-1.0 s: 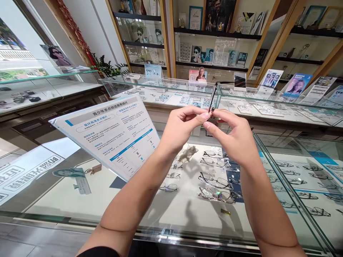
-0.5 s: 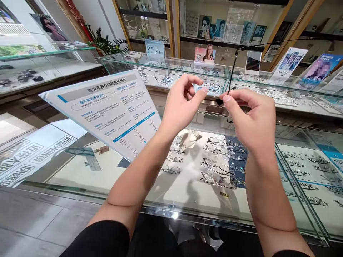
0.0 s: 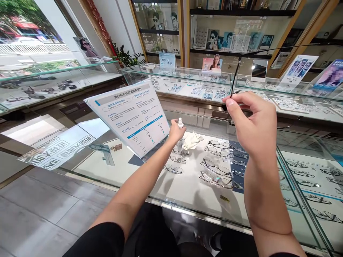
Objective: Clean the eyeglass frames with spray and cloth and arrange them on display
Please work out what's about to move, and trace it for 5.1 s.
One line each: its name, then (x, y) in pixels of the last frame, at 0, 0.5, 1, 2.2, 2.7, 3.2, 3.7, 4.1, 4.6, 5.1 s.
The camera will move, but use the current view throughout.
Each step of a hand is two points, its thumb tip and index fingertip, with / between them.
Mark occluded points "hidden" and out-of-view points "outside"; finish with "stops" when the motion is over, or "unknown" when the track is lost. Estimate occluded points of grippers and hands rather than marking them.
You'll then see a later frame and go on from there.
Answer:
black thin-framed eyeglasses: (233, 93) (223, 99) (204, 105) (221, 97) (223, 95) (221, 97) (222, 97) (225, 95) stops
small white spray bottle: (181, 125) (185, 93) (174, 93) (202, 112) (189, 108) (185, 117) (185, 118) stops
cream cleaning cloth: (191, 141) (191, 141) (191, 141) (191, 141) (191, 141) (191, 141) (191, 141) (191, 141) (189, 141) (204, 111)
left hand: (185, 128)/(181, 123) (181, 74)/(191, 109) (178, 71)/(188, 117) (212, 101)/(200, 127) (190, 95)/(192, 112) (186, 109)/(188, 120) (185, 110)/(188, 118) (192, 104)/(193, 103) (192, 144)/(196, 138) (205, 106)/(205, 108)
right hand: (229, 101)/(224, 107) (218, 101)/(213, 111) (202, 107)/(198, 118) (222, 94)/(215, 101) (224, 92)/(217, 99) (222, 92)/(216, 99) (222, 93)/(217, 99) (226, 92)/(220, 98) stops

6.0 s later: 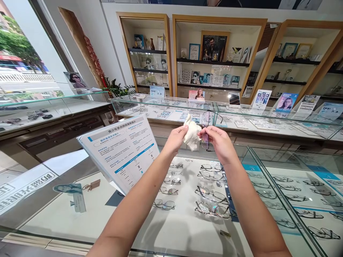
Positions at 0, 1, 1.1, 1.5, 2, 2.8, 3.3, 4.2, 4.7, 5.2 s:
black thin-framed eyeglasses: (206, 130) (199, 134) (198, 134) (197, 135) (198, 135) (193, 139) (195, 136) (190, 138) (191, 138) (201, 136)
cream cleaning cloth: (192, 134) (187, 132) (188, 130) (192, 128) (195, 128) (191, 133) (192, 130) (187, 132) (190, 131) (177, 147)
left hand: (191, 125)/(193, 130) (183, 120)/(183, 124) (184, 121)/(185, 122) (191, 124)/(192, 122) (197, 132)/(194, 127) (193, 123)/(193, 133) (198, 130)/(194, 127) (190, 124)/(191, 130) (188, 118)/(190, 129) (187, 130)/(186, 141)
right hand: (205, 128)/(201, 134) (196, 134)/(194, 140) (195, 134)/(193, 139) (196, 134)/(194, 139) (196, 135)/(195, 140) (189, 141)/(190, 147) (193, 137)/(192, 142) (189, 139)/(187, 142) (188, 138)/(186, 143) (205, 142)/(200, 148)

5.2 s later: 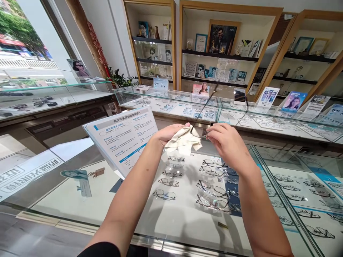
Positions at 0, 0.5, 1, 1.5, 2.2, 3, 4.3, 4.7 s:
black thin-framed eyeglasses: (206, 131) (197, 141) (204, 127) (206, 126) (207, 127) (207, 126) (199, 137) (201, 135)
cream cleaning cloth: (184, 140) (186, 152) (199, 141) (203, 143) (204, 144) (202, 143) (200, 129) (200, 126)
left hand: (192, 124)/(190, 135) (196, 145)/(186, 148) (208, 133)/(204, 137) (208, 144)/(203, 141) (214, 134)/(210, 135) (213, 132)/(206, 138) (204, 127)/(203, 131) (200, 130)/(199, 127)
right hand: (210, 137)/(205, 143) (203, 143)/(198, 145) (204, 128)/(203, 129) (207, 125)/(205, 126) (207, 126)/(206, 128) (207, 126)/(206, 128) (198, 137)/(200, 136) (200, 134)/(200, 137)

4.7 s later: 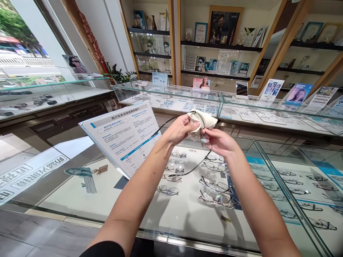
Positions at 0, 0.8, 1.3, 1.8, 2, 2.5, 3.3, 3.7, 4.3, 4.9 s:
black thin-framed eyeglasses: (204, 131) (199, 131) (203, 126) (207, 145) (199, 150) (201, 134) (217, 119) (219, 119) (217, 122) (227, 145)
cream cleaning cloth: (202, 121) (195, 123) (190, 120) (181, 139) (180, 151) (187, 144) (209, 131) (216, 135) (215, 141) (195, 154)
left hand: (203, 126)/(201, 122) (202, 122)/(199, 122) (191, 110)/(192, 116) (191, 124)/(188, 136) (192, 142)/(182, 149) (197, 141)/(191, 148) (218, 128)/(215, 131) (220, 134)/(219, 134) (219, 136)/(215, 140) (194, 144)/(193, 152)
right hand: (202, 130)/(202, 132) (197, 133)/(198, 134) (203, 127)/(203, 131) (209, 141)/(209, 146) (204, 145)/(204, 153) (208, 135)/(205, 139) (215, 123)/(211, 126) (219, 121)/(215, 122) (217, 123)/(215, 126) (228, 146)/(227, 146)

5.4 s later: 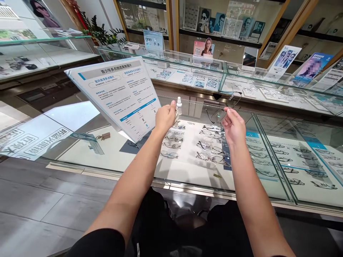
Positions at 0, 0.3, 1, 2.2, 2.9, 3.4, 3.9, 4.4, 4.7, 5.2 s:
black thin-framed eyeglasses: (223, 111) (224, 109) (222, 109) (212, 113) (202, 120) (200, 122) (201, 120) (202, 121) (200, 121) (215, 130)
cream cleaning cloth: (176, 118) (166, 112) (182, 128) (173, 129) stops
left hand: (174, 101)/(172, 117) (171, 111)/(167, 118) (184, 122)/(179, 124) (193, 115)/(196, 114) (191, 113)/(193, 109) (191, 119)/(195, 115) (195, 118)/(197, 119) (205, 122)/(201, 125) (202, 121)/(199, 124) (207, 130)/(207, 132)
right hand: (226, 109)/(224, 109) (226, 109)/(224, 110) (225, 110)/(222, 110) (215, 114)/(212, 115) (204, 120)/(203, 121) (201, 122)/(200, 124) (201, 120)/(200, 122) (200, 122)/(199, 124) (201, 123)/(198, 123) (236, 106)/(234, 112)

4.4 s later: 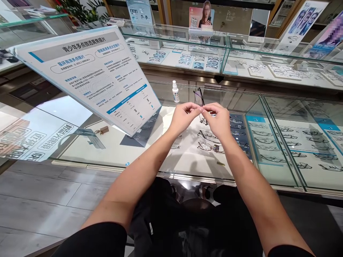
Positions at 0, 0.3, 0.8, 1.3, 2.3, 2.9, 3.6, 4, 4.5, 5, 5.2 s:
black thin-framed eyeglasses: (202, 107) (200, 107) (218, 118) (220, 131) (210, 135) stops
clear gray eyeglasses with tag: (212, 122) (212, 122) (212, 122) (216, 120) (226, 116) (183, 96) (196, 105) (195, 105) (195, 108) (195, 108) (197, 111)
left hand: (206, 108)/(202, 112) (202, 108)/(199, 111) (209, 118)/(209, 120) (216, 128)/(215, 132) (216, 114)/(216, 116) (179, 99)/(179, 101) (195, 110)/(192, 113) (196, 110)/(190, 113) (195, 112)/(191, 116) (195, 111)/(191, 114) (197, 114)/(193, 117)
right hand: (200, 109)/(199, 111) (202, 110)/(197, 111) (244, 87)/(240, 94) (244, 85)/(235, 90) (281, 84)/(250, 93) (206, 103)/(209, 114) (197, 114)/(199, 115) (202, 111)/(203, 114) (216, 104)/(217, 98) (205, 109)/(205, 108) (200, 110)/(200, 112)

